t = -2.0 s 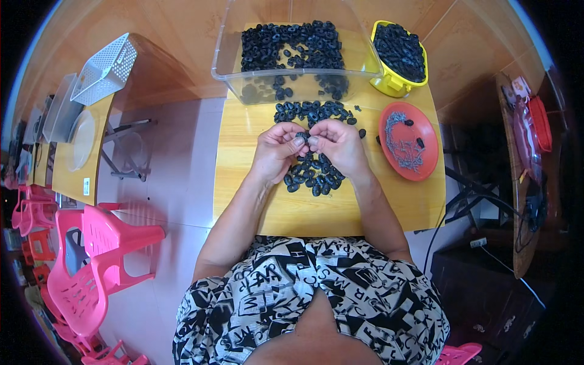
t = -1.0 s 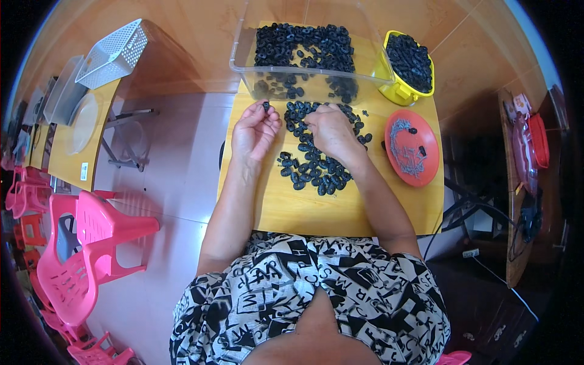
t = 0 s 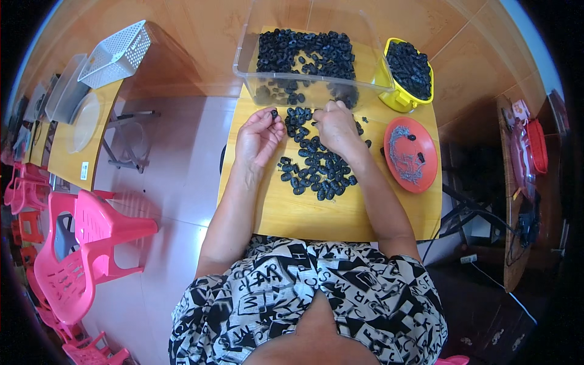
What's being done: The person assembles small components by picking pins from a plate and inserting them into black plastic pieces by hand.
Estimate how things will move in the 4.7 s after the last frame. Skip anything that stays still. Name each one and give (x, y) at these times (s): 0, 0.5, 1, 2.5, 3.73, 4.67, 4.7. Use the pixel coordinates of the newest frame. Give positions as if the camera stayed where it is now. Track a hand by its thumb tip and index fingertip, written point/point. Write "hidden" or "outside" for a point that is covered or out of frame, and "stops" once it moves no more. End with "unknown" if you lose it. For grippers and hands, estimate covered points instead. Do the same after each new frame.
black oval plastic piece: (275, 113) (295, 126) (308, 136) (314, 144) hidden hidden hidden
left hand: (269, 116)/(273, 110) (289, 126)/(294, 120) (302, 137)/(306, 130) (312, 147)/(317, 142) (284, 134)/(286, 123) (287, 140)/(288, 131) (288, 140)/(289, 131)
right hand: (326, 127)/(319, 121) (314, 131)/(317, 128) (316, 141)/(314, 135) (316, 148)/(319, 143) (424, 130)/(425, 129) (412, 145)/(413, 141) (413, 144)/(415, 140)

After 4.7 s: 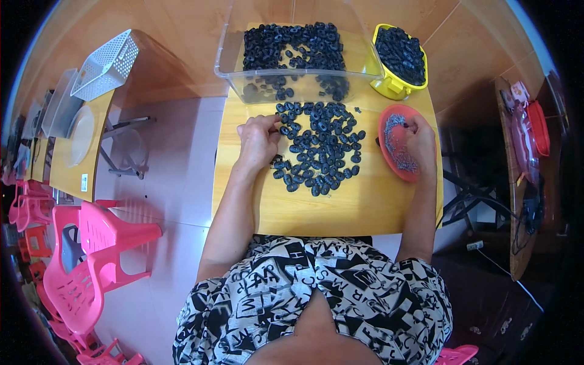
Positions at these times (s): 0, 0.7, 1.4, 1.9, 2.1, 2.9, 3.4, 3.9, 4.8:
black oval plastic piece: (277, 125) (286, 126) (287, 128) (255, 110) (254, 108) (289, 126) (299, 135) (301, 139) (307, 146)
small black plastic insert: hidden hidden hidden (273, 140) (273, 140) (301, 129) (304, 135) hidden hidden
left hand: (278, 136)/(279, 127) (287, 127)/(290, 123) (288, 127)/(290, 123) (251, 111)/(254, 106) (249, 111)/(251, 105) (284, 128)/(289, 121) (294, 134)/(299, 127) (298, 139)/(304, 134) (304, 145)/(308, 143)
right hand: (409, 131)/(410, 127) (310, 127)/(309, 119) (294, 132)/(290, 120) (293, 134)/(287, 127) (284, 139)/(274, 135) (305, 132)/(302, 128) (308, 138)/(306, 134) (307, 141)/(306, 138) (312, 150)/(313, 144)

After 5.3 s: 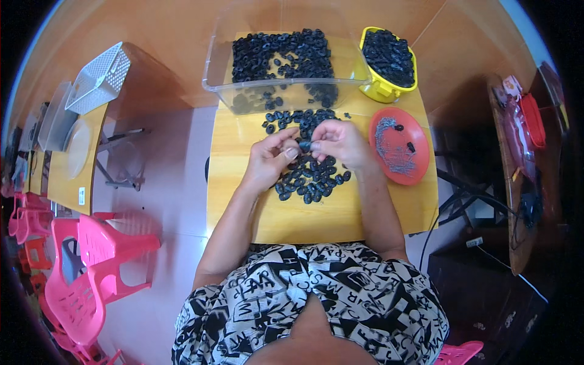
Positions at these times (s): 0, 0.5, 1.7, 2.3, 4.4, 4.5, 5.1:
black oval plastic piece: (305, 145) (406, 53) hidden hidden hidden hidden hidden
black oval plastic piece: hidden hidden (271, 132) (289, 141) stops
left hand: (297, 151)/(296, 132) (274, 139)/(270, 130) (266, 137)/(273, 131) (283, 142)/(288, 136) stops
right hand: (314, 146)/(315, 142) (406, 52)/(408, 53) (396, 144)/(397, 140) (298, 137)/(296, 131) (301, 138)/(299, 132) stops

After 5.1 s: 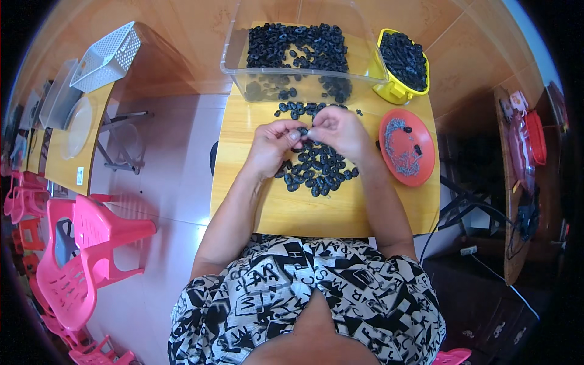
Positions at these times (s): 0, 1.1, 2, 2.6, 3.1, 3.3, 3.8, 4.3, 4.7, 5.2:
black oval plastic piece: (302, 132) (273, 111) (280, 114) (297, 129) (299, 132) (300, 134) (304, 139) (304, 139) (396, 82) (421, 62)
left hand: (297, 131)/(302, 125) (269, 116)/(274, 108) (275, 119)/(279, 114) (293, 131)/(298, 124) (297, 133)/(302, 127) (297, 135)/(303, 129) (300, 140)/(305, 137) (301, 141)/(307, 136) (285, 125)/(280, 111) (279, 130)/(283, 116)
right hand: (313, 131)/(315, 125) (322, 124)/(323, 119) (307, 125)/(303, 120) (306, 130)/(301, 126) (308, 133)/(307, 128) (307, 135)/(306, 131) (310, 141)/(311, 137) (308, 143)/(311, 140) (401, 89)/(399, 87) (419, 61)/(422, 63)

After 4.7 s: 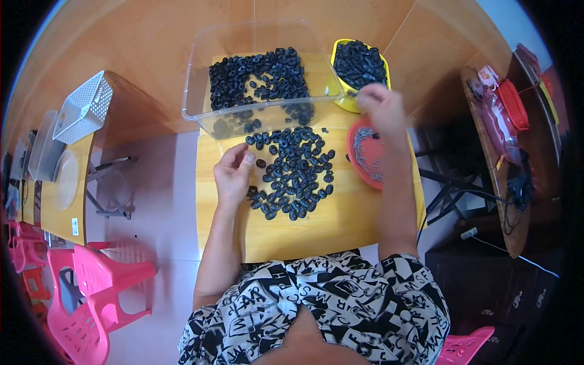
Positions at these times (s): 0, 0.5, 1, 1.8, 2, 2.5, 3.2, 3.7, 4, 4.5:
black oval plastic piece: (352, 94) (377, 65) hidden hidden hidden hidden hidden hidden hidden hidden
black oval plastic piece: hidden hidden hidden hidden hidden (253, 157) (257, 158) (260, 160) (263, 165) (265, 164)
small metal pin: hidden hidden hidden hidden hidden hidden (275, 162) (272, 163) (285, 154) (280, 156)
left hand: (253, 158)/(247, 146) (250, 163)/(251, 149) (253, 166)/(256, 160) (252, 163)/(254, 159) (250, 162)/(251, 158) (250, 157)/(253, 152) (253, 159)/(258, 152) (255, 160)/(260, 155) (256, 166)/(259, 160) (262, 170)/(266, 159)
right hand: (358, 100)/(356, 98) (375, 66)/(379, 67) (389, 157)/(386, 151) (383, 147)/(380, 142) (372, 152)/(368, 148) (372, 147)/(372, 146) (279, 165)/(275, 160) (279, 161)/(275, 155) (287, 154)/(284, 149) (282, 158)/(280, 153)

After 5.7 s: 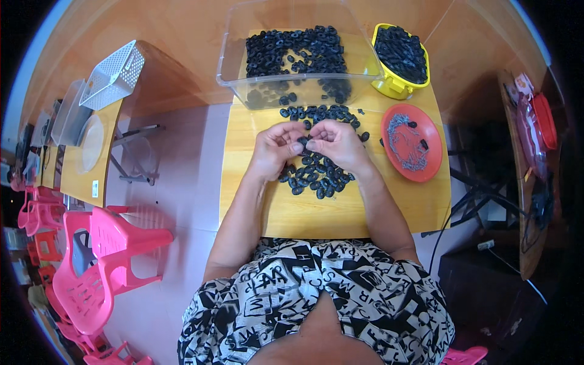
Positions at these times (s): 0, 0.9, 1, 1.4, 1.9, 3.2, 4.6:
black oval plastic piece: (303, 141) (274, 122) (281, 124) (299, 136) (301, 137) (308, 145) hidden
left hand: (304, 145)/(303, 129) (269, 127)/(272, 117) (277, 129)/(281, 119) (294, 137)/(297, 129) (297, 138)/(301, 133) (308, 147)/(310, 143) (283, 180)/(284, 154)
right hand: (310, 144)/(311, 136) (302, 132)/(300, 128) (308, 131)/(303, 125) (309, 138)/(306, 132) (310, 140)/(310, 136) (311, 148)/(311, 146) (414, 144)/(412, 138)

